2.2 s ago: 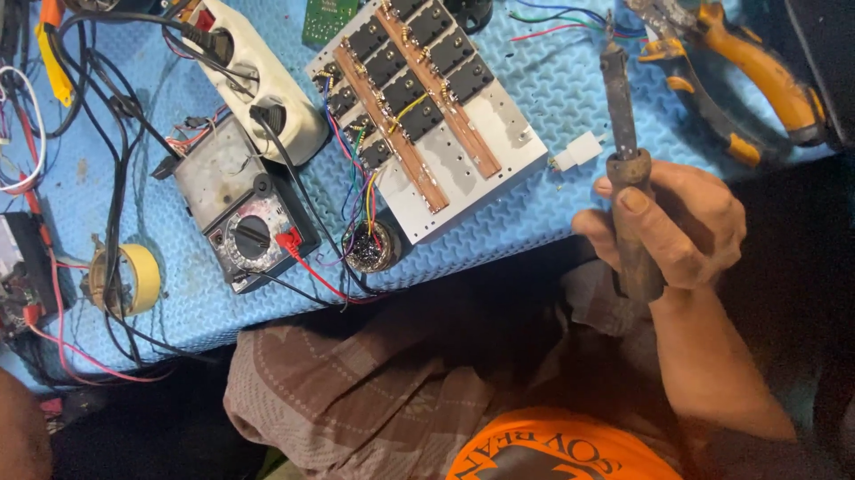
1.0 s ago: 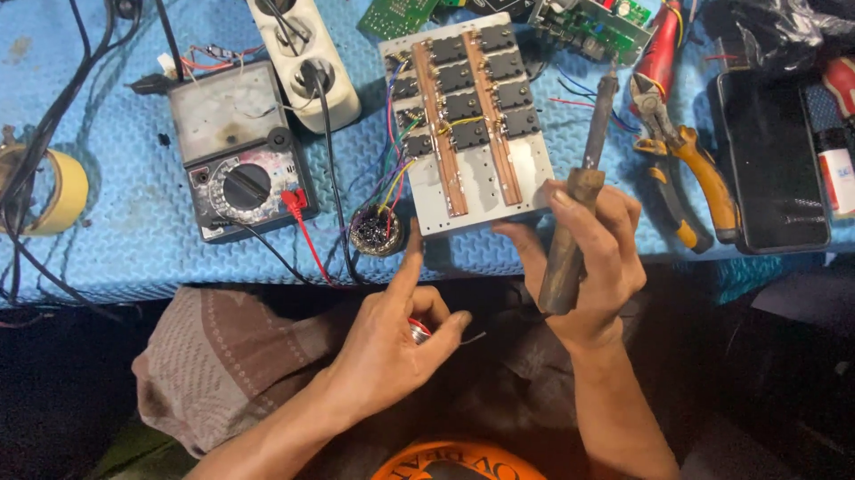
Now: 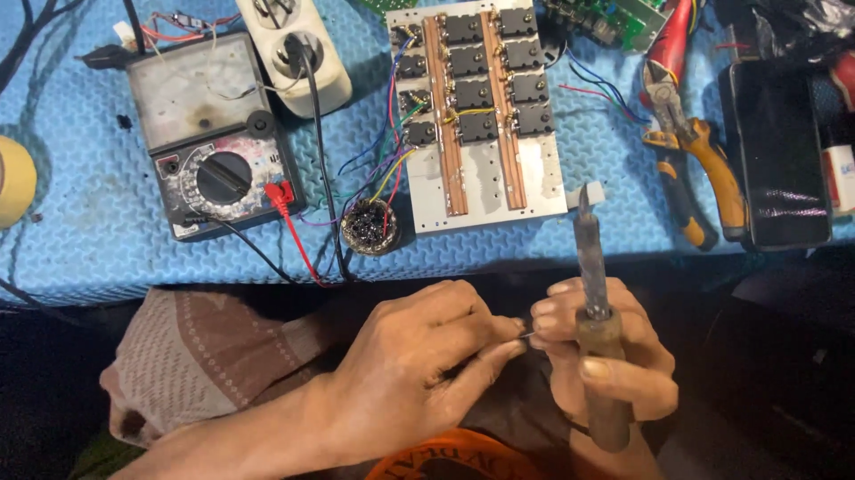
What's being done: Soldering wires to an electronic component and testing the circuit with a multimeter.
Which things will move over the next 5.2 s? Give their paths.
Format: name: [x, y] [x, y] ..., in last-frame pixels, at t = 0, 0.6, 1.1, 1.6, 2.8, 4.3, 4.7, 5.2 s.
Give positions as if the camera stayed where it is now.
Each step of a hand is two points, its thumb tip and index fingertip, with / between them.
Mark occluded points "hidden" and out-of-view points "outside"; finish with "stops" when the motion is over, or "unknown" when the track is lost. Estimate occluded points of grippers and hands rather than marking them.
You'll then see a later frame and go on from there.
wooden-handled soldering iron: [597, 324] [583, 294] [566, 312] [580, 307] [553, 299] [539, 309] [596, 317] [572, 305]
small red spool of solder wire: [395, 336] [394, 309] [414, 291] [417, 280] [417, 279] [392, 283] [409, 287] [422, 283]
left hand: [521, 347]/[515, 341] [435, 261]/[434, 242] [445, 235]/[433, 246] [444, 224]/[436, 247] [439, 223]/[428, 254] [422, 247]/[408, 260] [432, 245]/[424, 263] [448, 243]/[435, 262]
right hand: [546, 341]/[591, 372] [554, 360]/[607, 326] [559, 352]/[584, 332] [583, 354]/[615, 327] [555, 340]/[585, 312] [533, 356]/[564, 333] [590, 361]/[631, 340] [573, 347]/[607, 328]

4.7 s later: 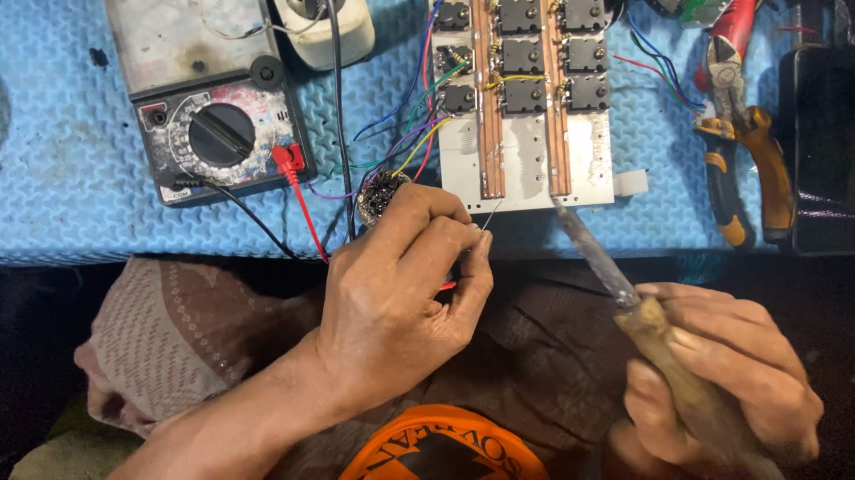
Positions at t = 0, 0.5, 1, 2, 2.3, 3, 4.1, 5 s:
wooden-handled soldering iron: [641, 320] [615, 306] [660, 289] [633, 302] [665, 305] [616, 301] [600, 294] [594, 299]
small red spool of solder wire: [446, 279] [460, 274] [496, 356] [452, 274] [454, 271] [456, 268] [458, 271] [447, 269]
left hand: [475, 232]/[466, 253] [492, 230]/[478, 252] [573, 345]/[579, 338] [495, 217]/[483, 247] [493, 215]/[483, 244] stops
right hand: [630, 367]/[682, 349] [612, 350]/[655, 334] [623, 336]/[690, 330] [631, 355]/[673, 316] [667, 356]/[706, 325] [618, 343]/[653, 311] [595, 334]/[632, 307] [583, 334]/[623, 309]

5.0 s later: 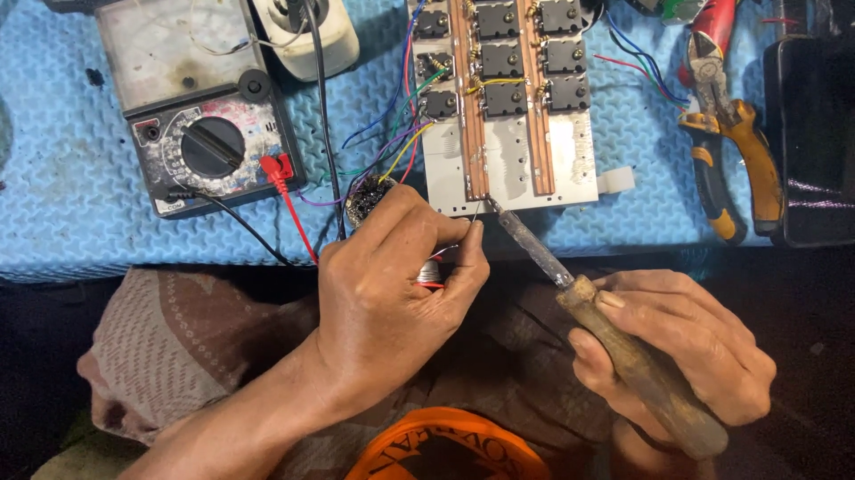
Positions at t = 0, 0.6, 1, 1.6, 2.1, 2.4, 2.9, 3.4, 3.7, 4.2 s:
wooden-handled soldering iron: [578, 297] [579, 301] [582, 304] [689, 295] [660, 291] [638, 271] [713, 296] [653, 309] [663, 307] [675, 276]
small red spool of solder wire: [429, 272] [408, 263] [409, 263] [485, 346] [517, 346] [513, 345] [474, 283] [488, 293] [498, 326] hidden
left hand: [469, 217]/[457, 244] [454, 227]/[442, 246] [454, 230]/[436, 250] [563, 332]/[564, 324] [581, 341]/[581, 320] [572, 318]/[569, 314] [516, 242]/[509, 244] [534, 255]/[530, 265] [568, 302]/[554, 320] [545, 283]/[540, 286]
right hand: [568, 332]/[607, 307] [567, 335]/[608, 311] [578, 348]/[622, 318] [660, 371]/[691, 345] [640, 343]/[658, 326] [621, 306]/[628, 294] [702, 384]/[737, 324] [651, 364]/[690, 329] [593, 309]/[671, 349] [603, 301]/[683, 313]

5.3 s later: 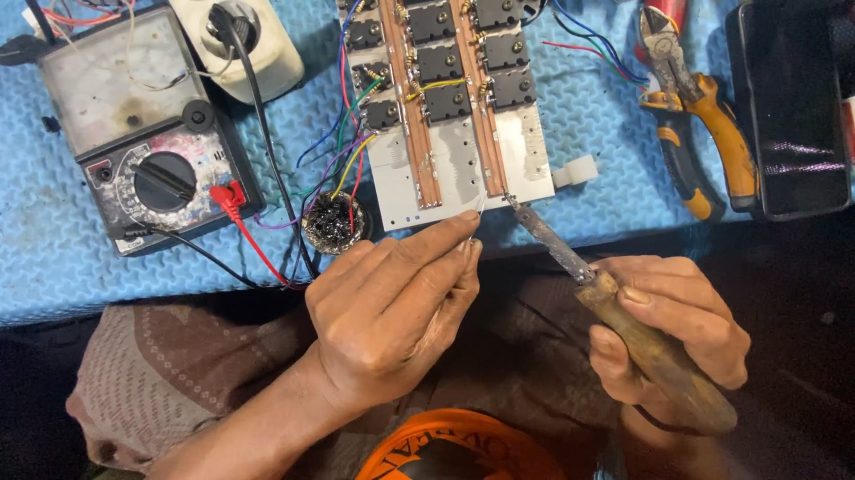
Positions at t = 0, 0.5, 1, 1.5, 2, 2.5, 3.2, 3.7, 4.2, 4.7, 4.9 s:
wooden-handled soldering iron: [598, 291] [592, 286] [588, 284] [587, 288] [627, 297] [610, 294] [600, 287] [597, 286] [593, 288] stops
left hand: [476, 250]/[468, 259] [478, 252]/[472, 258] [478, 249]/[472, 254] [473, 246]/[468, 258] [469, 243]/[464, 256] [490, 248]/[482, 255] [490, 239]/[484, 250] [489, 236]/[481, 249] [484, 237]/[476, 245] stops
right hand: [597, 331]/[629, 305] [591, 326]/[624, 300] [592, 324]/[621, 298] [588, 328]/[617, 303] [621, 338]/[658, 312] [611, 335]/[644, 307] [603, 326]/[634, 301] [598, 325]/[630, 303] [592, 329]/[623, 304] stops

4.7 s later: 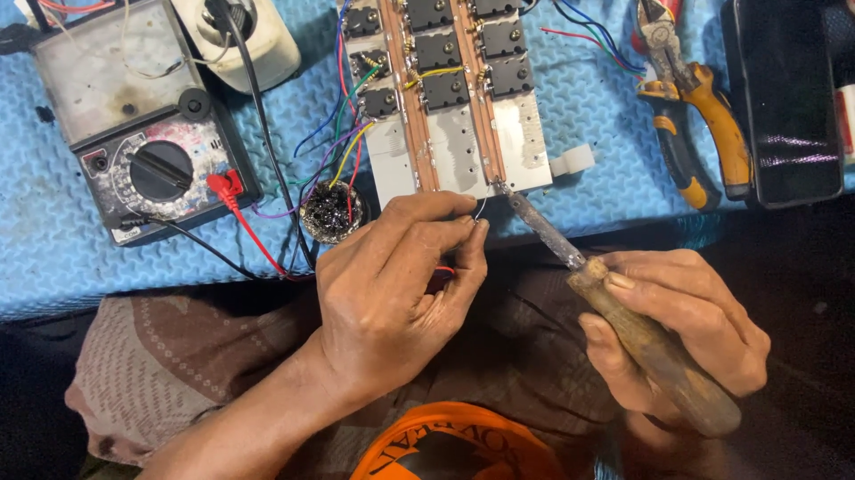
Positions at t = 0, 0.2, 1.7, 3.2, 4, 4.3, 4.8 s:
wooden-handled soldering iron: [588, 277] [586, 279] [600, 274] [762, 171] [669, 45] outside outside
small red spool of solder wire: [444, 268] [443, 269] [462, 264] [490, 328] [461, 339] [430, 343] [426, 340]
bundle of coloured wires with white connector: [593, 27] [593, 27] [593, 27] [593, 27] [593, 27] [593, 27] [666, 40]
left hand: [478, 221]/[468, 232] [479, 223]/[469, 234] [489, 213]/[483, 230] [551, 314]/[523, 319] [530, 338]/[506, 346] [503, 321]/[514, 300] [493, 318]/[504, 301]
right hand: [587, 319]/[618, 295] [585, 320]/[618, 296] [598, 316]/[631, 291] [666, 210]/[735, 200] [589, 96]/[624, 85] [566, 41]/outside outside

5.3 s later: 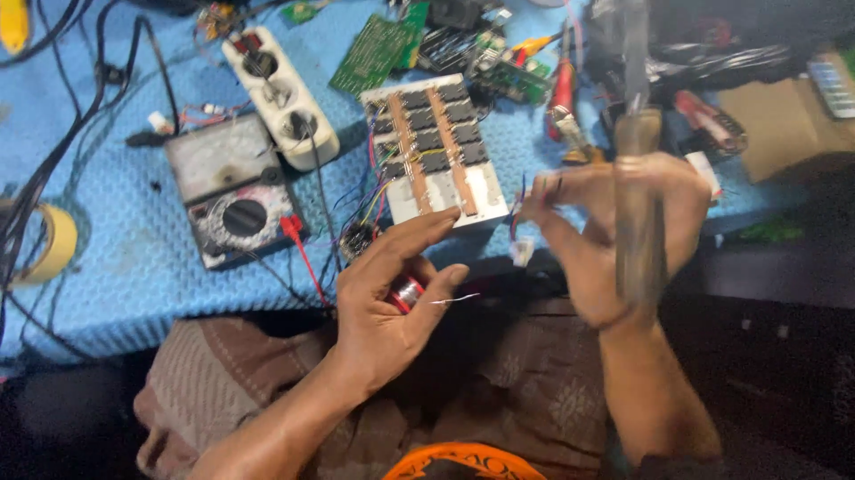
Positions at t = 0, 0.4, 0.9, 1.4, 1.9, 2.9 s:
wooden-handled soldering iron: [639, 140] [560, 244] [548, 244] [664, 246] [605, 277] [543, 271]
small red spool of solder wire: [406, 293] [410, 322] [411, 330] [408, 330] [404, 323] [400, 325]
bundle of coloured wires with white connector: [520, 220] [468, 297] [473, 302] [466, 311] [461, 302] [454, 302]
left hand: [459, 271]/[452, 230] [459, 304]/[460, 300] [454, 311]/[457, 303] [455, 320]/[452, 322] [451, 317]/[447, 312] [449, 313]/[447, 319]
right hand: [520, 207]/[630, 171] [490, 298]/[559, 267] [493, 304]/[544, 269] [583, 297]/[603, 268] [520, 311]/[592, 311] [488, 307]/[519, 306]

